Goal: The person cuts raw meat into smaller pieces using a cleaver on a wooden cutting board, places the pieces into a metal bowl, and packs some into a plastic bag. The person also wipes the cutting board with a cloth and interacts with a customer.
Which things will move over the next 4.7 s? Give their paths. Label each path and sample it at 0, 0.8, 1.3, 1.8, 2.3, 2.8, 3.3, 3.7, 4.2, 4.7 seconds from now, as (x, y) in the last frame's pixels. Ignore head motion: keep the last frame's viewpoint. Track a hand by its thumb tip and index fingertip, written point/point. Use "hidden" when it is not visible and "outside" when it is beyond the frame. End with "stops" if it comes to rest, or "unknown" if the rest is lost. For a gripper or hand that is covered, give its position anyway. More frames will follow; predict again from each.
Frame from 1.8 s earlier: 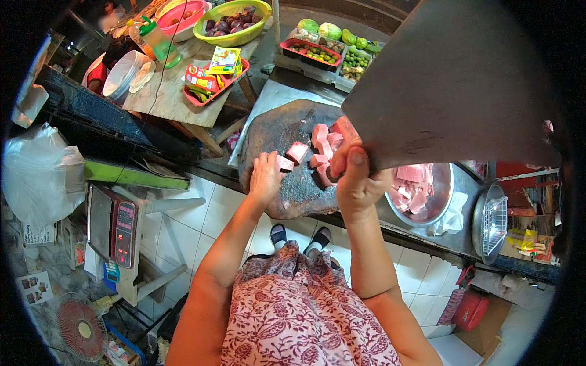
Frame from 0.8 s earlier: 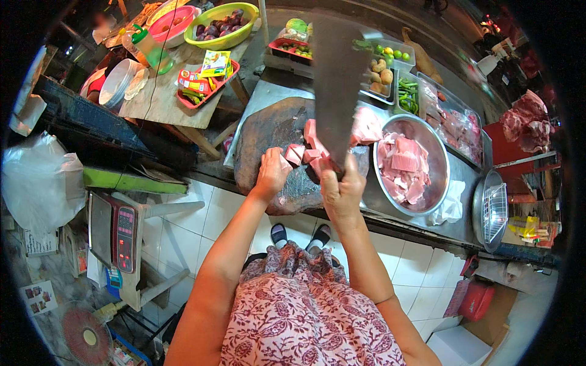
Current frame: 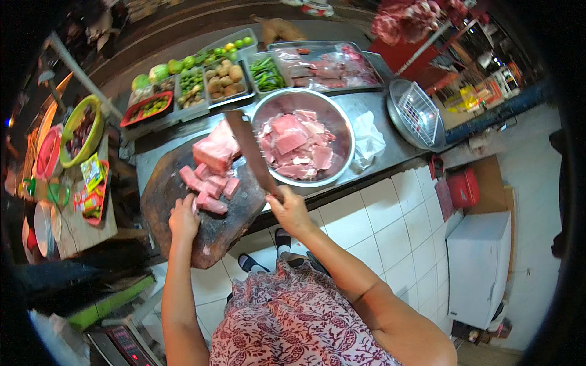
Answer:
steel meat cleaver: (248, 146) (386, 143) (389, 154) stops
translucent white plastic bag with handles: (367, 142) (367, 142) (367, 142) (376, 142) (390, 138) (378, 131) (374, 125) stops
small handful of pork chunks: (195, 206) (173, 222) (162, 230) (319, 181) (375, 142) (375, 130) hidden hidden hidden hidden
large bunch of pork chunks: (210, 187) (210, 187) (210, 187) (210, 187) (210, 187) (210, 187) (210, 187) (204, 190) (205, 195) (209, 199)
left hand: (195, 214)/(192, 197) (179, 220)/(172, 214) (150, 217)/(155, 214) (320, 165)/(320, 163) (375, 128)/(381, 131) (326, 145)/(321, 143) (223, 209)/(187, 189) (215, 203)/(177, 172) (215, 211)/(195, 180) (216, 213)/(201, 180)
right hand: (269, 195)/(274, 191) (381, 165)/(388, 166) (367, 161)/(369, 151) (399, 128)/(396, 125) (409, 131)/(405, 125) (401, 107)/(401, 103) (298, 184)/(288, 168) (230, 209)/(220, 173) (219, 210)/(216, 176) (218, 210)/(211, 181)

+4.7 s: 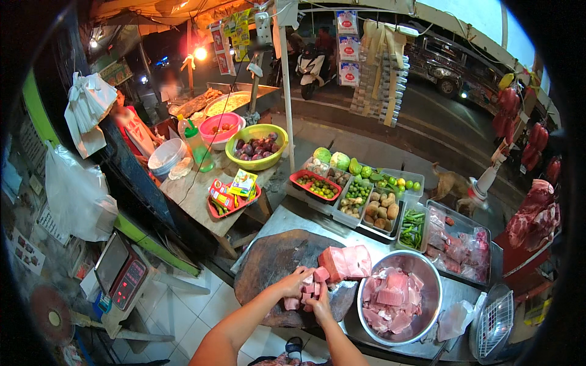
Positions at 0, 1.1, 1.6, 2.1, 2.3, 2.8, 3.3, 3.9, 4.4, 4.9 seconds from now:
large bunch of pork chunks: (308, 287) (382, 272) (466, 305) (491, 314) (475, 310) (464, 315) (463, 311) (461, 317) (459, 300) (451, 317)
left hand: (300, 298)/(313, 269) (359, 286)/(382, 264) (439, 311)/(467, 297) (482, 323)/(494, 306) (463, 310)/(473, 300) (461, 313)/(467, 301) (456, 316)/(460, 302) (462, 314)/(464, 309) (458, 303)/(463, 290) (455, 311)/(460, 292)
right hand: (305, 299)/(320, 276) (393, 278)/(384, 265) (466, 309)/(462, 299) (494, 319)/(492, 312) (480, 309)/(477, 301) (467, 313)/(469, 302) (460, 305)/(460, 296) (462, 312)/(456, 305) (460, 299)/(456, 290) (454, 309)/(444, 299)

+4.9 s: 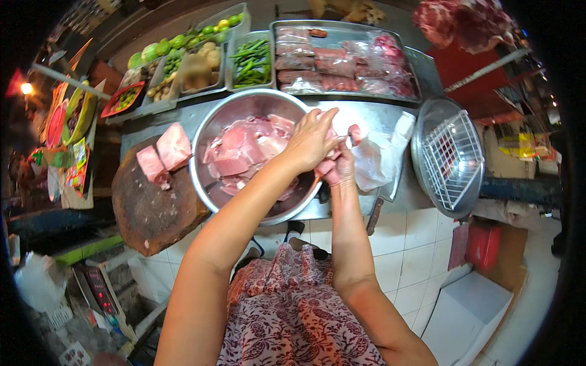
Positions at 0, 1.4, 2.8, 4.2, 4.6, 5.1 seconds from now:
translucent white plastic bag with handles: (375, 160) (364, 167) (355, 165) (350, 165) (351, 163) (349, 157)
large bunch of pork chunks: (330, 154) (395, 161) (360, 156) (360, 156) (356, 154) (352, 148)
small pork chunk: (354, 134) (354, 134) (354, 134) (358, 116) hidden hidden
left hand: (339, 140)/(334, 109) (354, 166)/(345, 166) (342, 177)/(348, 165) (339, 175)/(336, 165) (341, 165)/(343, 152) (336, 155)/(338, 142)
right hand: (346, 136)/(326, 126) (408, 160)/(390, 147) (360, 126)/(362, 119) (353, 118)/(356, 114) (349, 126)/(360, 117) (370, 158)/(379, 144)

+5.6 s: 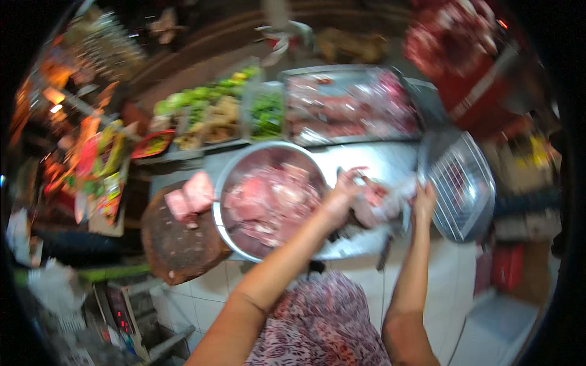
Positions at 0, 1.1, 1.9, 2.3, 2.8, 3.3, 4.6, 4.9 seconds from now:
translucent white plastic bag with handles: (380, 201) (368, 183) stops
left hand: (367, 187)/(365, 168) (168, 262)/(175, 260) (219, 360)/(220, 359) (228, 352)/(228, 351) (200, 332)/(201, 330) (168, 326)/(170, 324) (174, 281)/(174, 279) (174, 277)/(175, 275)
right hand: (416, 183)/(415, 180) (280, 207)/(277, 202) (172, 273)/(170, 274) (249, 281)/(247, 276) (229, 281)/(228, 276) (190, 289)/(192, 286) (216, 214)/(220, 210) (214, 217)/(213, 210)

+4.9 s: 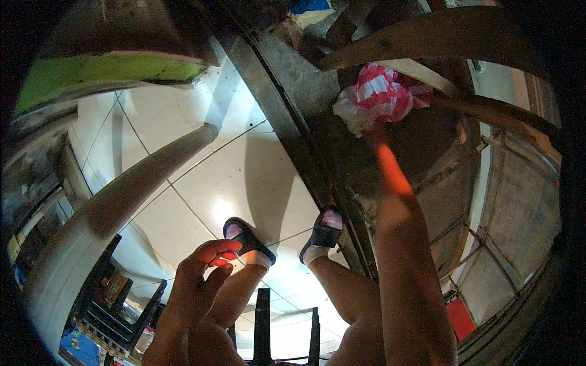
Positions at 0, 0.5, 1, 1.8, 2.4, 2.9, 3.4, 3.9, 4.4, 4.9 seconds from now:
squarish pork chunk with skin: hidden hidden hidden (298, 173) (255, 215) (215, 306) outside hidden hidden outside
pink and white striped plastic bag: (388, 92) (388, 93) (387, 94) (388, 89) (343, 181) hidden hidden hidden hidden hidden
crumpled white plastic bag: (353, 112) (349, 112) (354, 116) (336, 110) (296, 149) outside hidden hidden hidden outside
left hand: (229, 265)/(234, 246) (236, 269)/(245, 246) (282, 253)/(284, 236) (303, 176)/(306, 172) (263, 229)/(265, 209) (217, 317)/(217, 283) outside unknown
right hand: (366, 122)/(377, 112) (360, 129)/(369, 112) (358, 132)/(366, 129) (367, 108)/(375, 104) (290, 177)/(293, 172) (319, 318)/(321, 314) unknown

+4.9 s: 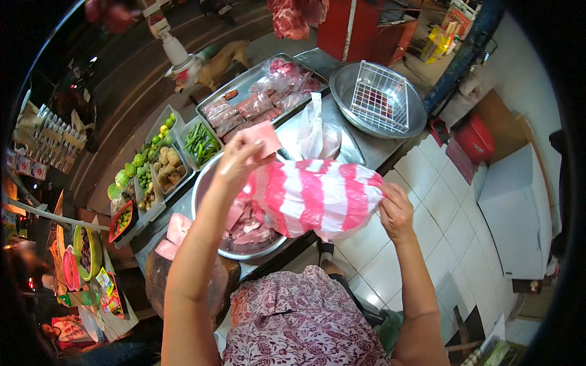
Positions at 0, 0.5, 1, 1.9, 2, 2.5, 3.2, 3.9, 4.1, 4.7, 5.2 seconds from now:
squarish pork chunk with skin: (262, 139) (313, 115) stops
pink and white striped plastic bag: (313, 197) (364, 160) (351, 157) (316, 167) (316, 163) (342, 167) (354, 174) (327, 182) (320, 180) (377, 198) (443, 152)
crumpled white plastic bag: (355, 207) (421, 167) (392, 163) (355, 160) (361, 151) (334, 161) hidden hidden hidden hidden hidden
left hand: (259, 140)/(259, 133) (330, 134)/(309, 124) (360, 179)/(362, 171) (283, 177)/(277, 158) (283, 172)/(278, 158) (348, 194)/(347, 186) (351, 200)/(348, 190) (286, 193)/(273, 183) (276, 192)/(264, 176) (366, 232)/(347, 202) (430, 151)/(431, 138)
right hand: (381, 201)/(381, 197) (418, 152)/(415, 146) (392, 133)/(386, 129) (361, 172)/(365, 166) (372, 157)/(374, 153) (347, 166)/(345, 157) (353, 185)/(351, 183) (347, 172)/(347, 167) (360, 172)/(362, 162) (389, 183)/(391, 176) (453, 150)/(456, 140)

